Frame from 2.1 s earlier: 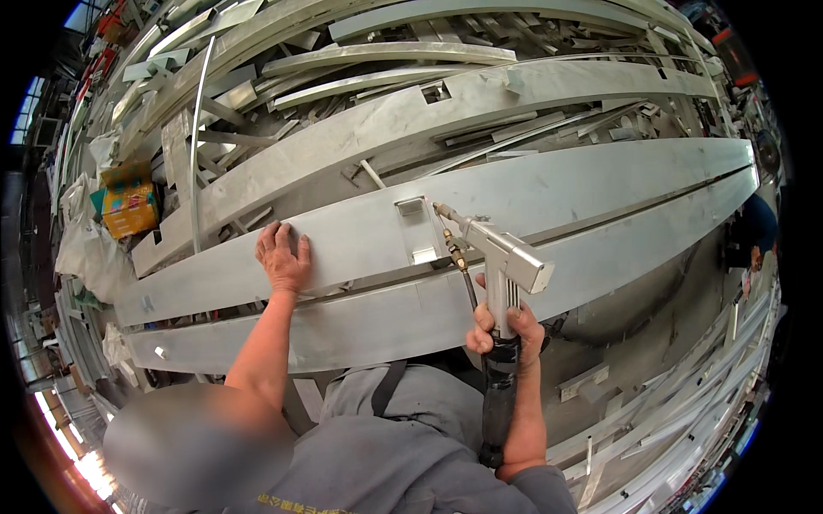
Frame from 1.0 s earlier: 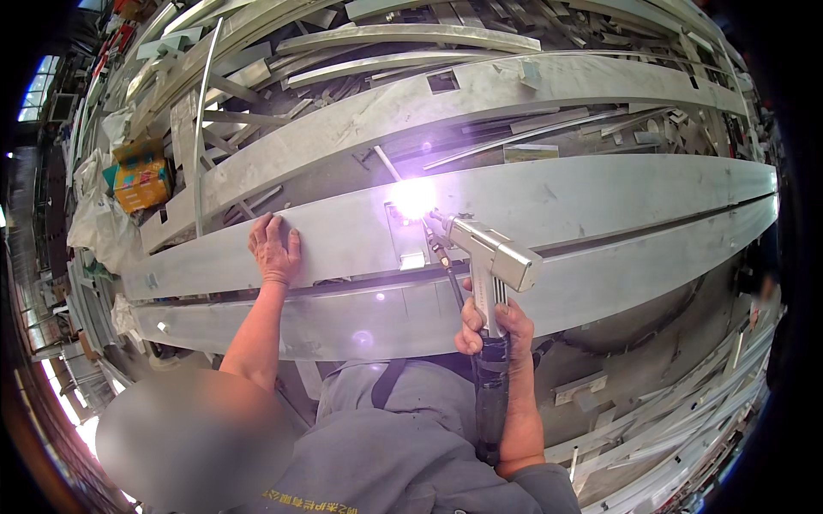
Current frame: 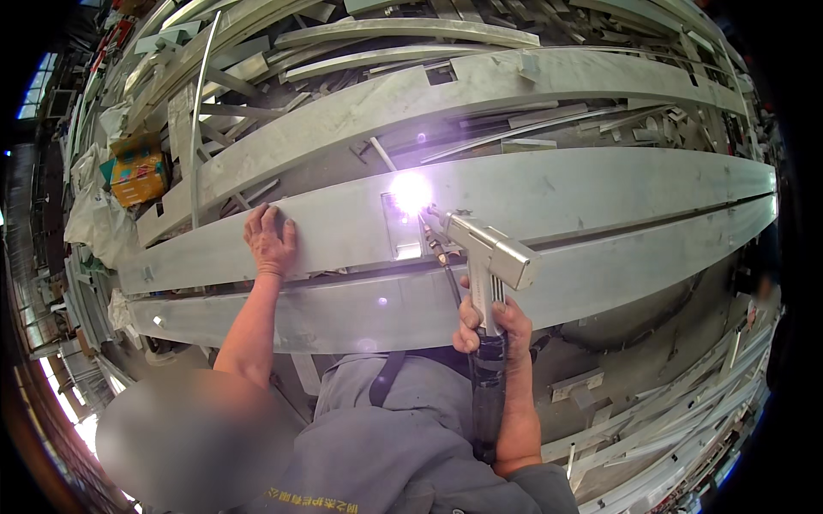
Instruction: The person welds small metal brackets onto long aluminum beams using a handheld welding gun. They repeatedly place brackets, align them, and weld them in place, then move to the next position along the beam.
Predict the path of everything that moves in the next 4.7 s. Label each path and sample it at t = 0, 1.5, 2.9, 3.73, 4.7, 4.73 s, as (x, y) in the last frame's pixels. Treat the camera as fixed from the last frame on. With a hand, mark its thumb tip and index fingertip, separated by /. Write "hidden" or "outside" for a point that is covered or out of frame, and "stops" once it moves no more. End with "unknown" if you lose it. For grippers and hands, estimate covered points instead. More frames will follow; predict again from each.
silver handheld welding gun: (487, 252) (513, 272) (498, 299) (501, 291) (508, 292) (508, 291)
thin rectangular metal frame jig: (404, 227) (403, 225) (301, 224) stops
left hand: (290, 224)/(274, 208) (391, 258)/(389, 252) (306, 257)/(306, 249) stops
right hand: (504, 305)/(464, 279) (521, 336)/(486, 289) (515, 345)/(473, 323) (519, 333)/(479, 318) stops

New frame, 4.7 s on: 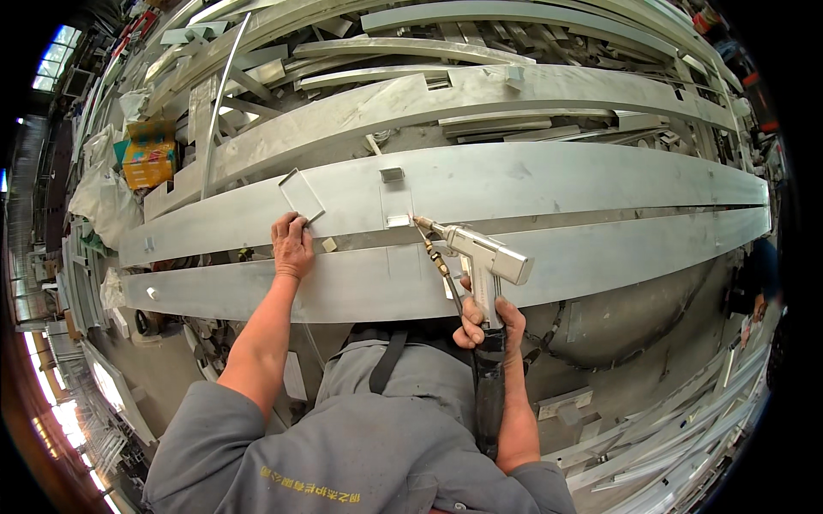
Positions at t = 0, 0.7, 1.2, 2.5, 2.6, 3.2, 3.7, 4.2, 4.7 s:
silver handheld welding gun: (487, 257) (483, 257) (481, 261) (335, 269) (334, 268) (336, 265) (336, 272) (324, 282) (281, 238)
left hand: (305, 231)/(304, 220) (306, 231)/(306, 221) (306, 230)/(306, 219) (324, 231)/(319, 218) (324, 231)/(319, 218) (323, 231)/(318, 218) (322, 229)/(317, 218) (322, 231)/(319, 219) (372, 379)/(394, 376)
right hand: (504, 297)/(462, 279) (500, 295)/(462, 283) (497, 298)/(459, 287) (326, 311)/(354, 301) (325, 311)/(355, 301) (327, 307)/(358, 297) (328, 313)/(359, 302) (309, 330)/(346, 300) (254, 316)/(285, 263)

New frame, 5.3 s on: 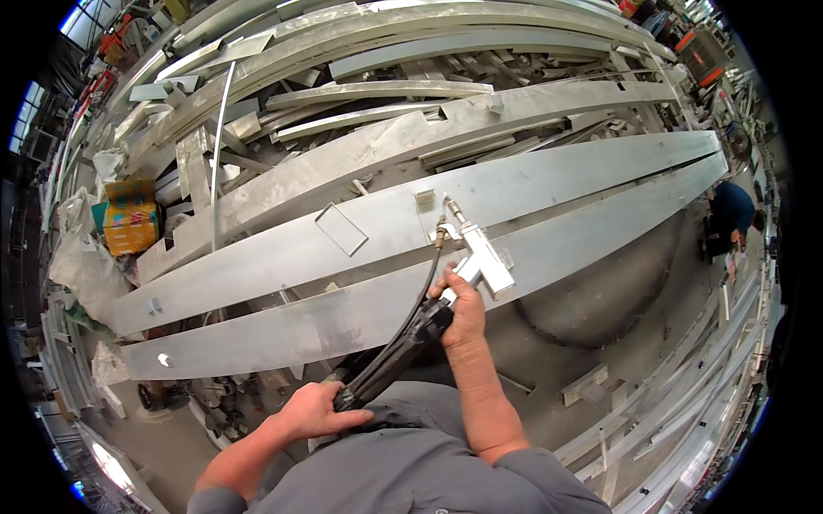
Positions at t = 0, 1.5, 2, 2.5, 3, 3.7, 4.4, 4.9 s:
silver handheld welding gun: (481, 256) (453, 255) (447, 258) (442, 260) (389, 205) (387, 189) (384, 184) (380, 188)
left hand: (370, 418)/(338, 406) (334, 382)/(313, 374) (330, 388)/(307, 380) (305, 403)/(289, 381) (262, 332)/(259, 302) (259, 293)/(263, 285) (254, 289)/(256, 283) (250, 294)/(255, 283)
right hand: (449, 269)/(449, 267) (421, 264)/(419, 266) (414, 264)/(412, 267) (407, 281)/(402, 267) (339, 222)/(363, 220) (345, 201)/(351, 216) (346, 194)/(347, 208) (341, 199)/(342, 213)

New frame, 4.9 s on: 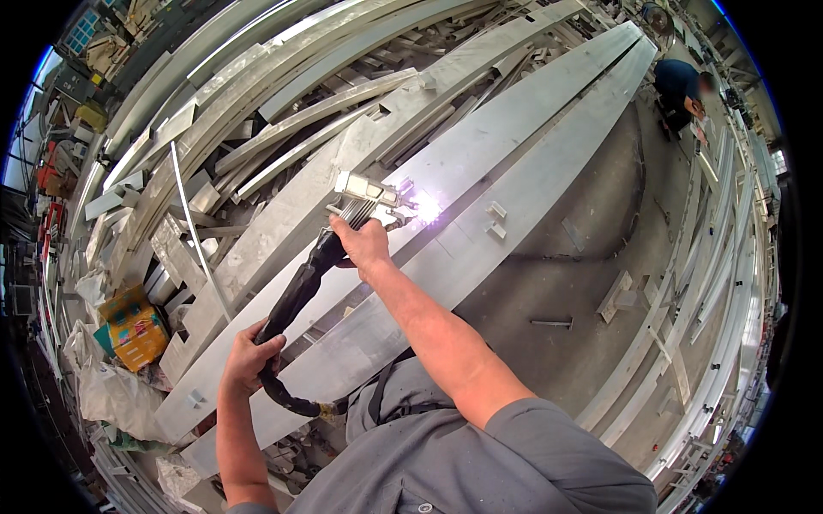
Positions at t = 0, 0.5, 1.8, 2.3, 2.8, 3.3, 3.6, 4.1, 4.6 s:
silver handheld welding gun: (364, 193) (364, 202) (519, 115) stops
thin rectangular metal frame jig: (337, 246) (337, 246) (337, 246) (341, 252) (444, 267) (460, 249) stops
small metal angle bracket: (496, 231) (496, 231) (496, 231) (496, 231) (501, 239) (472, 230) (455, 236) (442, 235) (442, 236)
left hand: (286, 340)/(285, 329) (286, 355)/(281, 337) (426, 283)/(412, 281) (354, 279)/(313, 253) (464, 288)/(440, 250) (471, 283)/(446, 247) (471, 284)/(447, 253) stops
right hand: (331, 219)/(337, 232) (333, 229)/(336, 235) (517, 146)/(523, 149) (516, 215)/(503, 194) (502, 237)/(493, 238) (479, 230)/(475, 224) (462, 237)/(459, 232) (453, 236)/(449, 231) (452, 236)/(449, 232)

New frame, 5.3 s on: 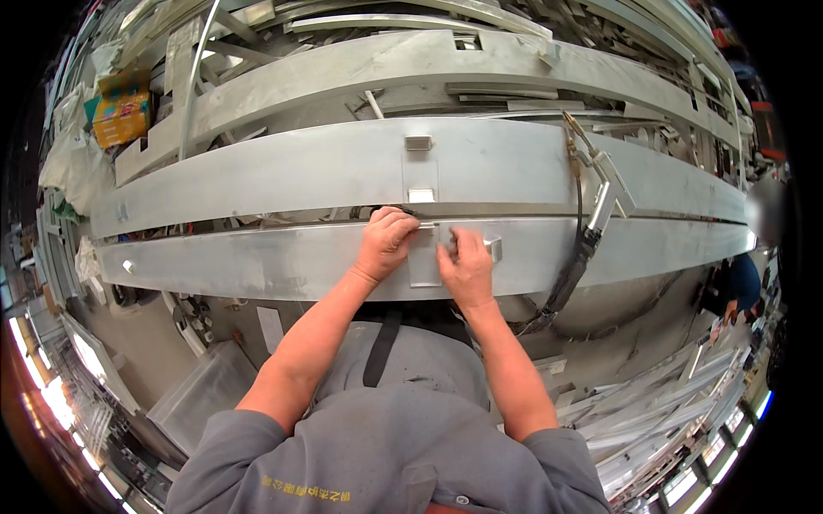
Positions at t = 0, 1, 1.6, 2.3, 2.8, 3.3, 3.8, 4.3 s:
silver handheld welding gun: (608, 180) (608, 180) (608, 180) (608, 178) (594, 272) (684, 342) (526, 305) (512, 304)
right hand: (443, 245)/(448, 235) (436, 254)/(439, 252) (436, 253)/(437, 253) (592, 227)/(612, 235) (570, 297)/(566, 289) (668, 405)/(658, 342) (526, 339)/(497, 317) (509, 335)/(489, 317)

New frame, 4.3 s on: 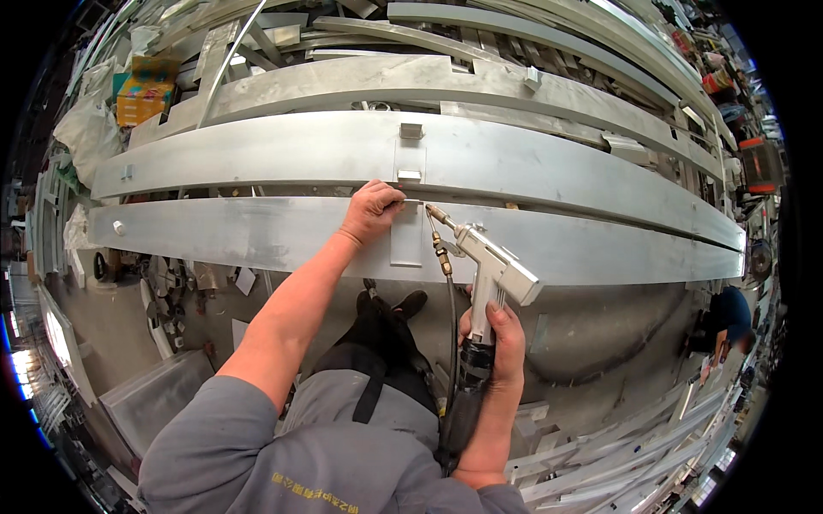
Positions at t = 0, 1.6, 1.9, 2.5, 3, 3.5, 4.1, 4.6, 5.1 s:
silver handheld welding gun: (494, 265) (527, 295) (476, 310) (335, 251) (340, 248) (343, 250) (500, 330) (554, 345) (530, 299)
small metal angle bracket: (476, 234) (476, 234) (476, 234) (476, 234) (476, 234) (476, 234) (476, 234) (472, 241) (331, 239)
left hand: (400, 206)/(401, 200) (400, 207)/(400, 193) (396, 268)/(397, 242) (372, 232)/(385, 240) (377, 243)/(387, 241) (380, 247)/(392, 237) (410, 276)/(415, 258) (460, 247)/(476, 224) (339, 246)/(328, 230)
right hand: (492, 303)/(471, 291) (507, 351)/(493, 306) (464, 357)/(443, 341) (326, 289)/(357, 273) (330, 283)/(360, 279) (334, 282)/(363, 280) (461, 354)/(463, 348) (514, 369)/(509, 361) (501, 332)/(494, 329)

